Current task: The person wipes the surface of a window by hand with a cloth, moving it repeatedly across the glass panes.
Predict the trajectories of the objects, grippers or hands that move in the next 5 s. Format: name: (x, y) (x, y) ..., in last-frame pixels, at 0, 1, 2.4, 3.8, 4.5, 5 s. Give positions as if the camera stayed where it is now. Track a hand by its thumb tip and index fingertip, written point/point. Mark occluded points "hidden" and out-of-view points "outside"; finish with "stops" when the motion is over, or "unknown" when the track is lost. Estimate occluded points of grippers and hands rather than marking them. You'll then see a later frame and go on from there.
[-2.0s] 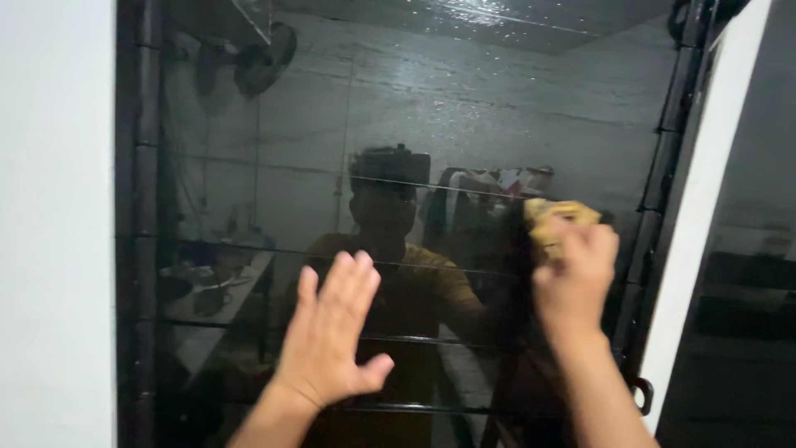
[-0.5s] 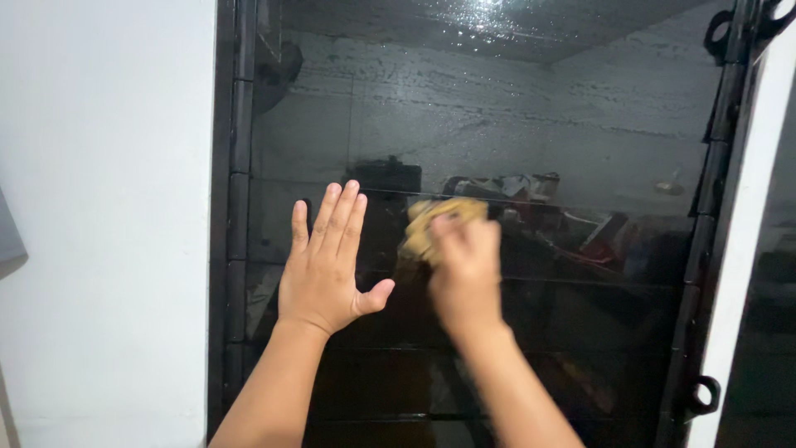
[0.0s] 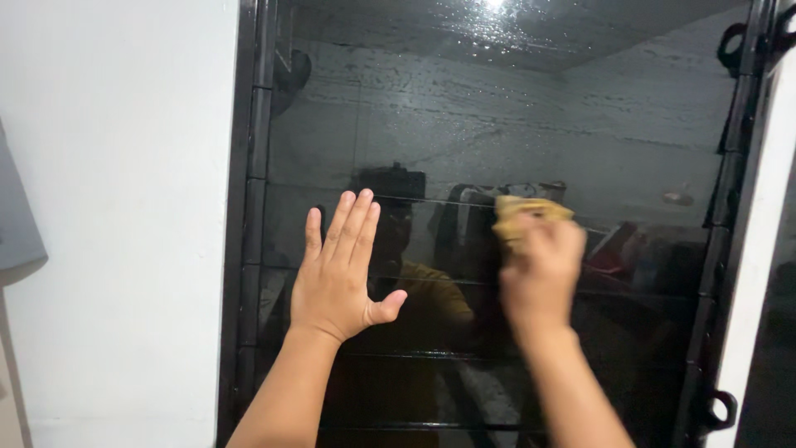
crumpled yellow cloth: (529, 220) (550, 239) (348, 209) (456, 216) (622, 235) (708, 251)
left hand: (412, 291)/(371, 204) (381, 287)/(352, 201) (311, 305)/(279, 205) (335, 302)/(295, 208) (457, 312)/(434, 217) (509, 321)/(487, 226)
right hand: (525, 248)/(521, 219) (552, 261)/(542, 236) (351, 246)/(334, 210) (474, 240)/(457, 204) (639, 261)/(622, 222) (730, 274)/(710, 237)

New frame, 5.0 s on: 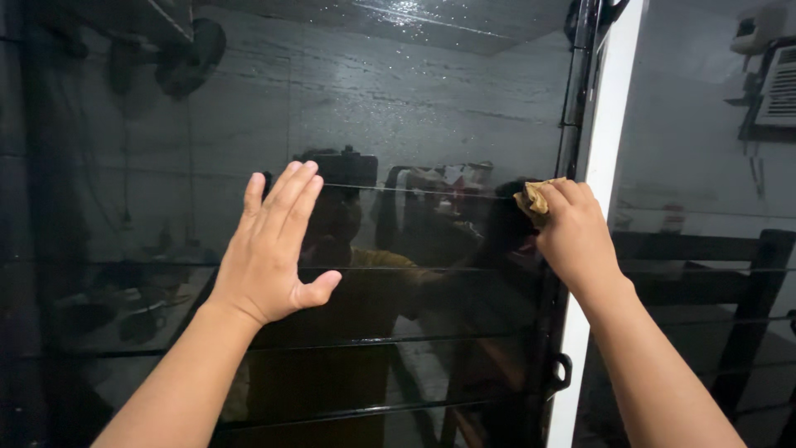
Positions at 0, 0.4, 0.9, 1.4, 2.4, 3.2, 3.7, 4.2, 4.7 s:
crumpled yellow cloth: (536, 200) (544, 224) (532, 257) (498, 258) (232, 249) (61, 206) (43, 218) (55, 299) (85, 337)
left hand: (345, 273)/(316, 179) (275, 287)/(242, 191) (131, 301)/(86, 207) (94, 303)/(47, 203) (52, 316)/(5, 208) (2, 309)/outside outside outside outside
right hand: (553, 219)/(536, 187) (557, 243)/(547, 219) (544, 273)/(535, 250) (512, 276)/(496, 248) (247, 271)/(233, 242) (75, 218)/(77, 211) (48, 232)/(45, 226) (22, 342)/(16, 305) (76, 378)/(78, 344)

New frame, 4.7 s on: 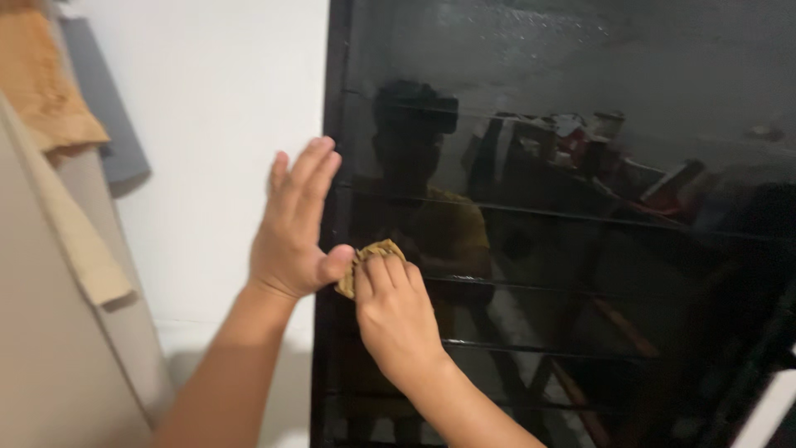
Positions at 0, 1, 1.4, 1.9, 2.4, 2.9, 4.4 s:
crumpled yellow cloth: (367, 264) (567, 271) (674, 279) (749, 286) (775, 286) (752, 295) (503, 269)
left hand: (353, 248)/(331, 156) (499, 299)/(469, 219) (520, 303)/(501, 225) (553, 313)/(533, 229) (501, 319)/(489, 248) (375, 332)/(364, 266) (297, 343)/(262, 257)
right hand: (364, 296)/(363, 269) (576, 310)/(565, 270) (680, 312)/(673, 276) (757, 317)/(755, 280) (773, 312)/(774, 284) (750, 331)/(747, 286) (508, 307)/(502, 263)

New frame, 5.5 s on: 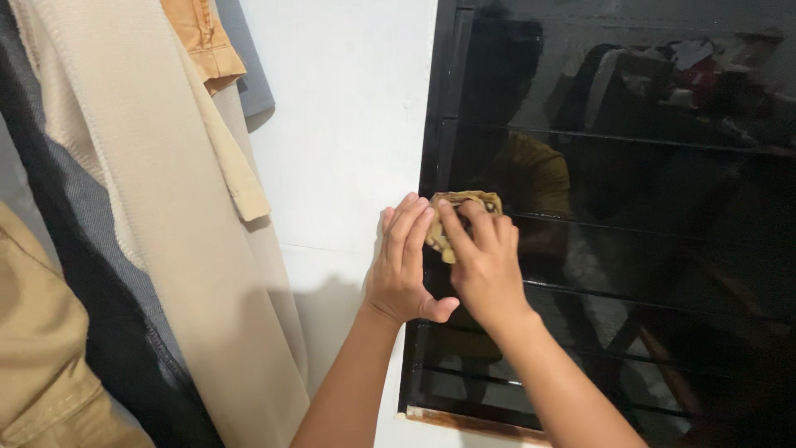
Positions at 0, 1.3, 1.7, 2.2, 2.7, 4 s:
crumpled yellow cloth: (460, 219) (455, 253) (565, 259) (576, 250) (526, 254) (616, 257)
left hand: (460, 301)/(426, 210) (463, 298)/(427, 208) (463, 295)/(430, 210) (463, 297)/(436, 213) (466, 294)/(441, 215) (468, 293)/(443, 216)
right hand: (464, 252)/(442, 206) (444, 302)/(436, 255) (559, 276)/(558, 245) (571, 265)/(572, 234) (519, 276)/(507, 251) (587, 265)/(598, 246)

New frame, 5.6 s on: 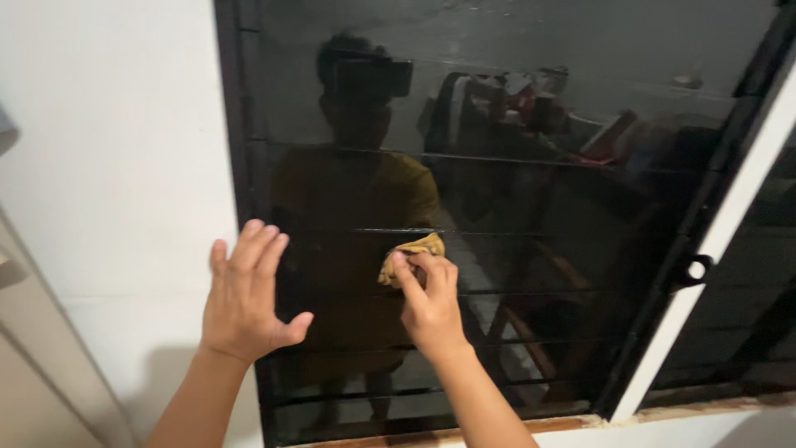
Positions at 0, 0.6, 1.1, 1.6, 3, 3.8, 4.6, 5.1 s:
crumpled yellow cloth: (410, 259) (525, 243) (645, 238) (664, 251) (712, 232) (636, 256) (703, 239) (693, 246)
left hand: (314, 309)/(277, 239) (334, 307)/(290, 237) (357, 300)/(312, 230) (373, 296)/(318, 227) (631, 288)/(600, 224) (630, 288)/(598, 225) (620, 287)/(596, 223) (608, 288)/(597, 223)
right hand: (409, 276)/(397, 257) (521, 256)/(524, 243) (628, 249)/(633, 226) (644, 269)/(649, 246) (694, 251)/(701, 226) (638, 273)/(638, 254) (685, 254)/(694, 231) (681, 259)/(687, 239)

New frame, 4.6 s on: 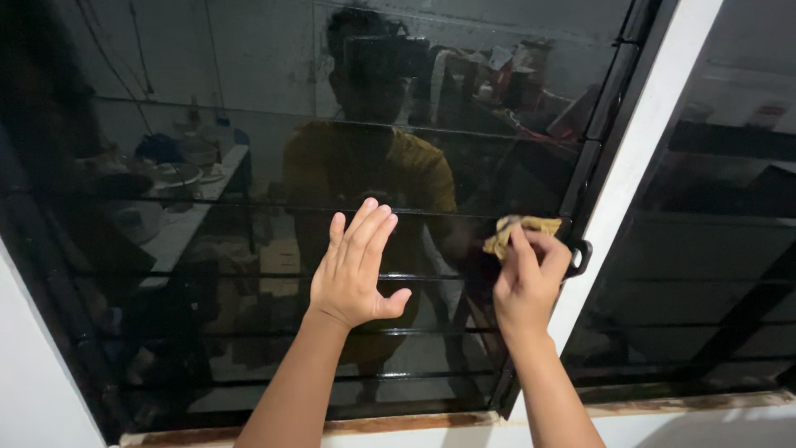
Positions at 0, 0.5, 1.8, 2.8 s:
crumpled yellow cloth: (520, 235) (507, 242) (509, 212) (509, 247)
right hand: (508, 251)/(507, 226) (502, 256)/(496, 235) (500, 232)/(493, 210) (499, 267)/(497, 248)

